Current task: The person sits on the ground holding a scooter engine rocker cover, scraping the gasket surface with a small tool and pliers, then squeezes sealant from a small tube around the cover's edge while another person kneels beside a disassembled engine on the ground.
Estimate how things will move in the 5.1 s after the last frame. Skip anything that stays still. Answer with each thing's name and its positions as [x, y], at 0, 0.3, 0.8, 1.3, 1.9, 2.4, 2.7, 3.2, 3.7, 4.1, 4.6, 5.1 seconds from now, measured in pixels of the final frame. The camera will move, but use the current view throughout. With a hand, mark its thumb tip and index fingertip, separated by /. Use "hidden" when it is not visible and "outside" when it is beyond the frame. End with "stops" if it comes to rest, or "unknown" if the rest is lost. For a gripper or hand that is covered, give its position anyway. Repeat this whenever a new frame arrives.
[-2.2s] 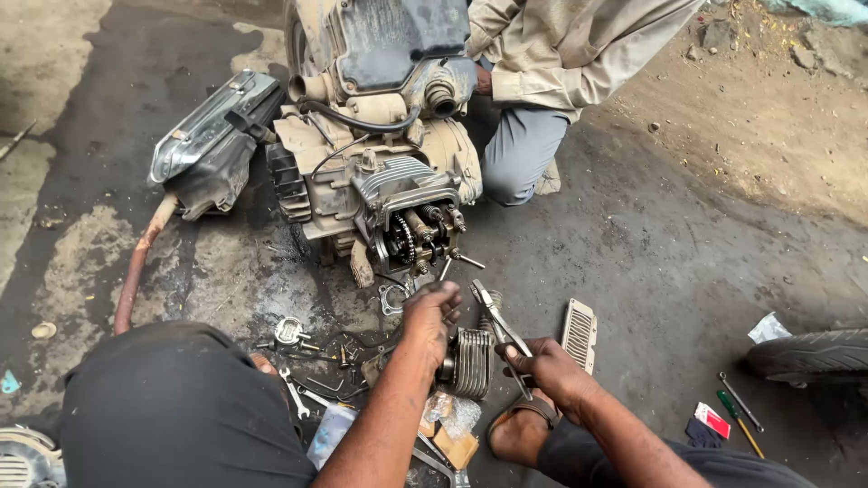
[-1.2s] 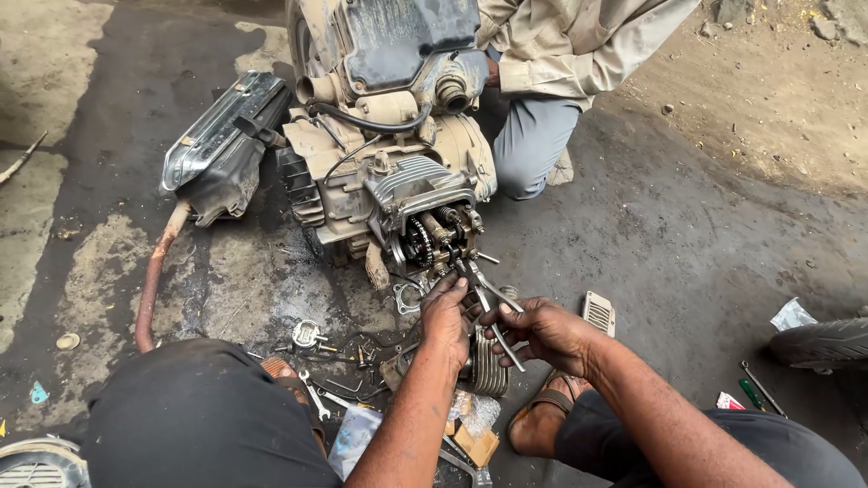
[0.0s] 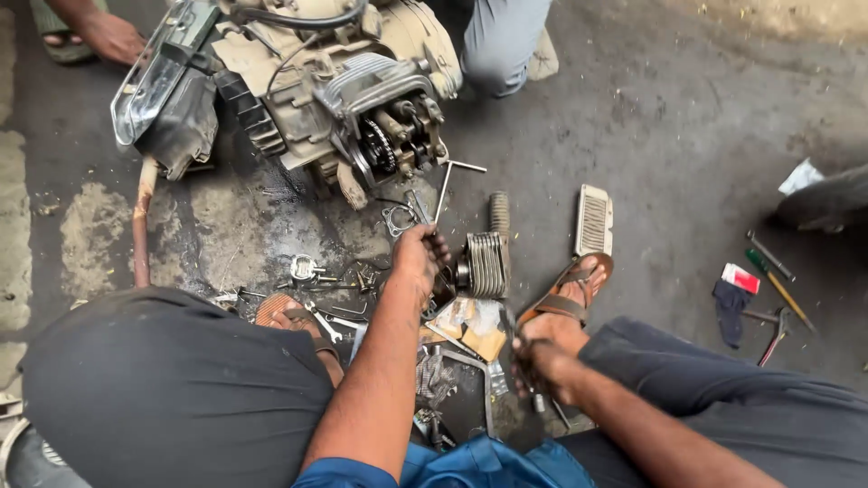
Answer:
metal pliers: [521, 355] [491, 393] stops
rocker cover with gasket and hose: [442, 287] [442, 287] [421, 286] [412, 278] [536, 263] [563, 335] [547, 340] [537, 342] [522, 329] [517, 327] [511, 338] [530, 373]
small metal dowel pin: hidden hidden hidden hidden hidden [547, 367] [541, 364] [533, 362] [529, 355] [545, 358] [566, 361] hidden
left hand: [428, 226]/[433, 231] [465, 261]/[465, 256] [393, 269]/[383, 247] [375, 271]/[379, 283] [471, 266]/[456, 245] [482, 333]/[459, 282] [490, 344]/[453, 282] [504, 351]/[462, 285] [513, 359]/[464, 286] [514, 359]/[462, 287] [482, 331]/[454, 285] [475, 327]/[471, 293]
right hand: [516, 344]/[513, 361] [499, 326]/[497, 314] [439, 309]/[436, 307] [433, 294]/[432, 292] [584, 277]/[580, 274] [549, 382]/[554, 374] [544, 379]/[545, 369] [539, 372]/[543, 358] [535, 361]/[535, 357] [535, 354]/[535, 358] [582, 348]/[572, 349] [537, 409]/[539, 382]

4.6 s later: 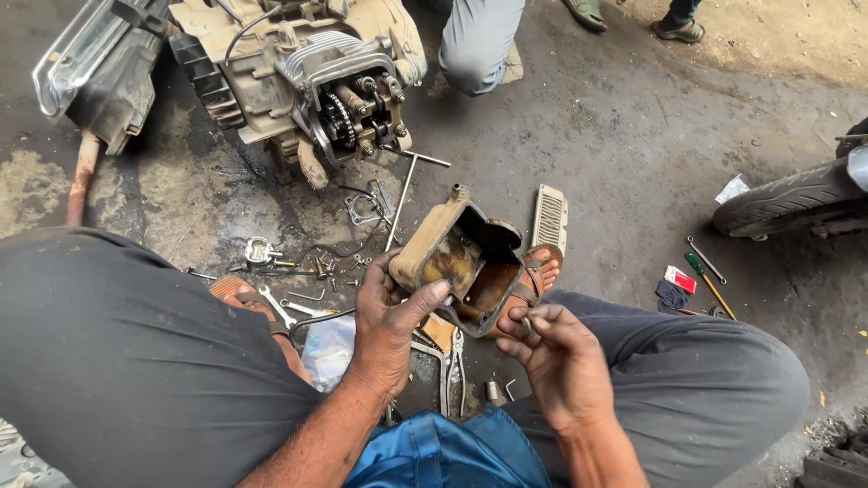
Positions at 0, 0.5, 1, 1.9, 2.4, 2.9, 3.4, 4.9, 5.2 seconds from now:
rocker cover with gasket and hose: [458, 266] [474, 294] [497, 359] [496, 351] [500, 352] [504, 357] [506, 355] stops
small metal dowel pin: [526, 324] hidden hidden [550, 386] [528, 395] [506, 403] hidden hidden hidden
left hand: [440, 287]/[414, 250] [433, 284]/[433, 259] [468, 327]/[475, 310] [499, 344]/[472, 315] [505, 344]/[471, 313] [515, 349]/[466, 316] [521, 352]/[462, 309] [522, 348]/[466, 312] [521, 347]/[461, 307]
right hand: [542, 310]/[532, 312] [496, 366]/[498, 339] [524, 353]/[534, 344] [560, 401]/[548, 369] [527, 385]/[518, 393] [515, 411]/[506, 396] [514, 420]/[505, 403] [515, 416]/[514, 405] [500, 435]/[513, 392]

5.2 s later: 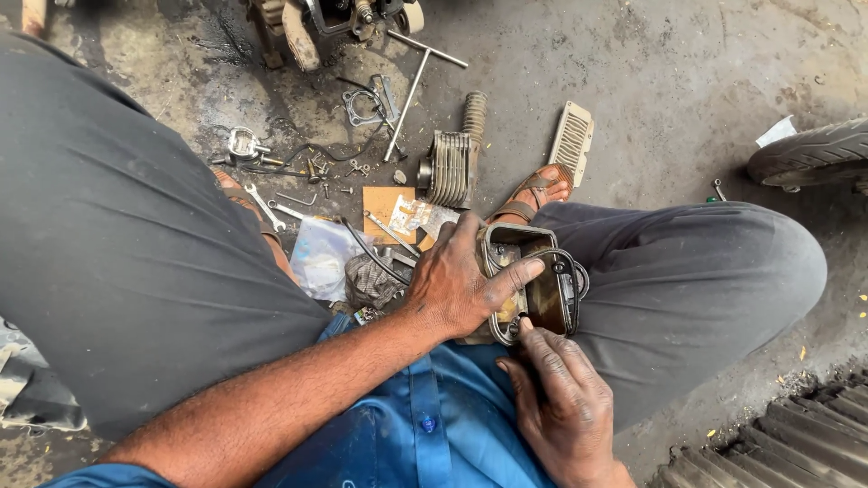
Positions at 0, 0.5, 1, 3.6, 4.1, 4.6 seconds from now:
rocker cover with gasket and hose: [523, 282] [520, 281] [516, 282] outside [292, 69] [280, 92]
left hand: [539, 274]/[476, 228] [534, 271]/[475, 232] [530, 274]/[480, 237] [144, 12]/outside [296, 51]/outside [288, 53]/outside
right hand: [502, 362]/[524, 319] [509, 350]/[521, 320] [535, 347]/[539, 324] [391, 97]/[389, 95] [438, 189]/[443, 168] [434, 188]/[428, 172]

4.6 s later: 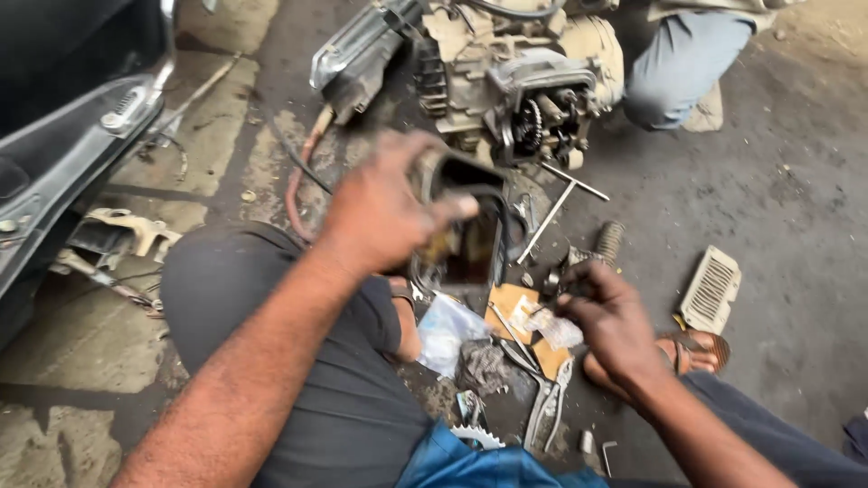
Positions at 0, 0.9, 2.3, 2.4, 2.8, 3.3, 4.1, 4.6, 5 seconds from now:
rocker cover with gasket and hose: [458, 228] [531, 383] [523, 439] [522, 441] [520, 438] [533, 437] [521, 431] [524, 431] [531, 428]
thin metal pick tool: hidden [544, 428] [551, 461] [545, 463] [552, 465] [560, 468] [552, 456] stops
left hand: [471, 205]/[437, 144] [567, 378]/[550, 324] [574, 426]/[551, 385] [572, 426]/[557, 377] [576, 425]/[557, 376] [576, 415]/[561, 374] [582, 407]/[556, 358] [579, 407]/[557, 373] [584, 405]/[560, 382]
right hand: [565, 302]/[562, 286] [566, 452]/[565, 438] [571, 477]/[561, 462] outside/[565, 472] outside/[575, 485] outside/[575, 471] outside/[576, 457] [561, 455]/[565, 466] [561, 461]/[550, 486]

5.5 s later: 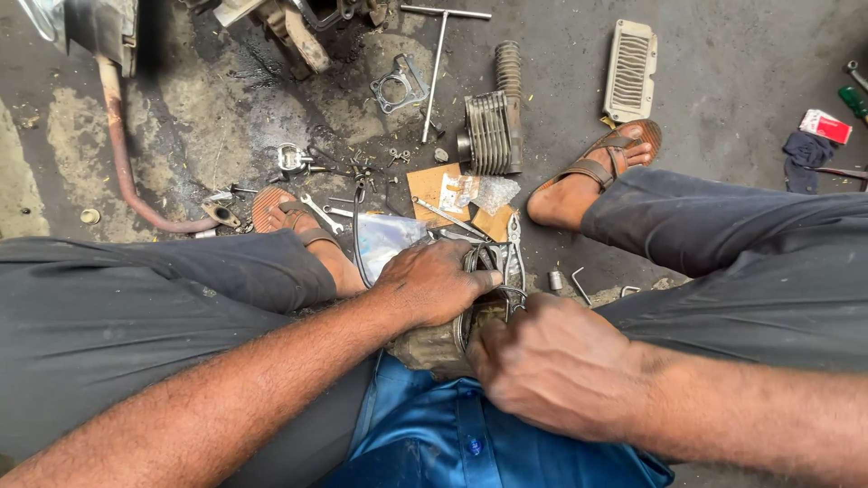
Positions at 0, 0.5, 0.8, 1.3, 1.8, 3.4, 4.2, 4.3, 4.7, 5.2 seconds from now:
rocker cover with gasket and hose: [450, 332] [453, 336] [460, 327] [464, 336] [459, 339] hidden [409, 163] [387, 156] [366, 153] [373, 152]
thin metal pick tool: [476, 345] [475, 343] [504, 337] [480, 348] hidden hidden hidden hidden hidden hidden
right hand: [504, 372]/[505, 349] [480, 351]/[504, 366] [514, 348]/[517, 368] [521, 368]/[504, 348] [518, 369]/[499, 339] [490, 314]/[480, 302] [442, 269]/[425, 256] [445, 298]/[431, 289] [500, 300]/[469, 264] [490, 288]/[463, 245]

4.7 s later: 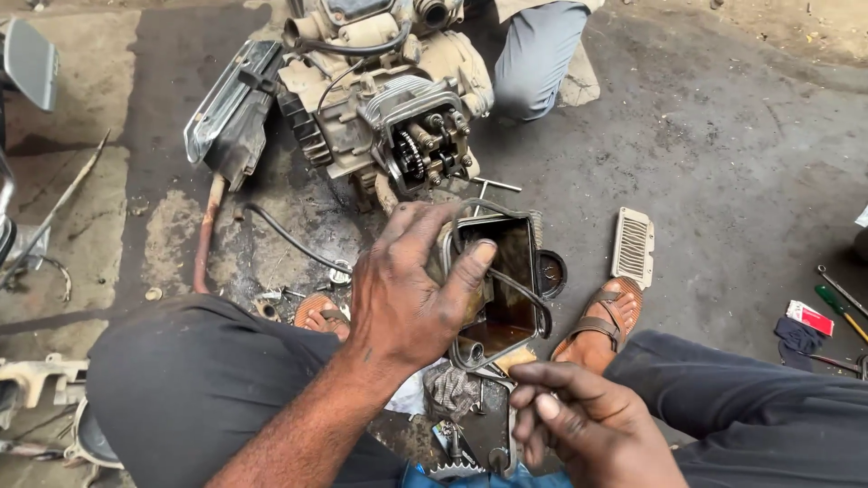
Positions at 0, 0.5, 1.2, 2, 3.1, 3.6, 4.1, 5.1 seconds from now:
left hand: [489, 250]/[458, 207] [482, 246]/[452, 206] [484, 252]/[452, 216] [490, 254]/[455, 224] [481, 252]/[445, 221] [473, 236]/[446, 219] [467, 236]/[447, 230] [483, 255]/[460, 217]
right hand: [545, 404]/[519, 372] [533, 395]/[512, 357] [498, 357]/[486, 336] [488, 358]/[486, 347] [486, 354]/[483, 338] [471, 366]/[484, 330] [476, 355]/[478, 332] [501, 344]/[483, 327]

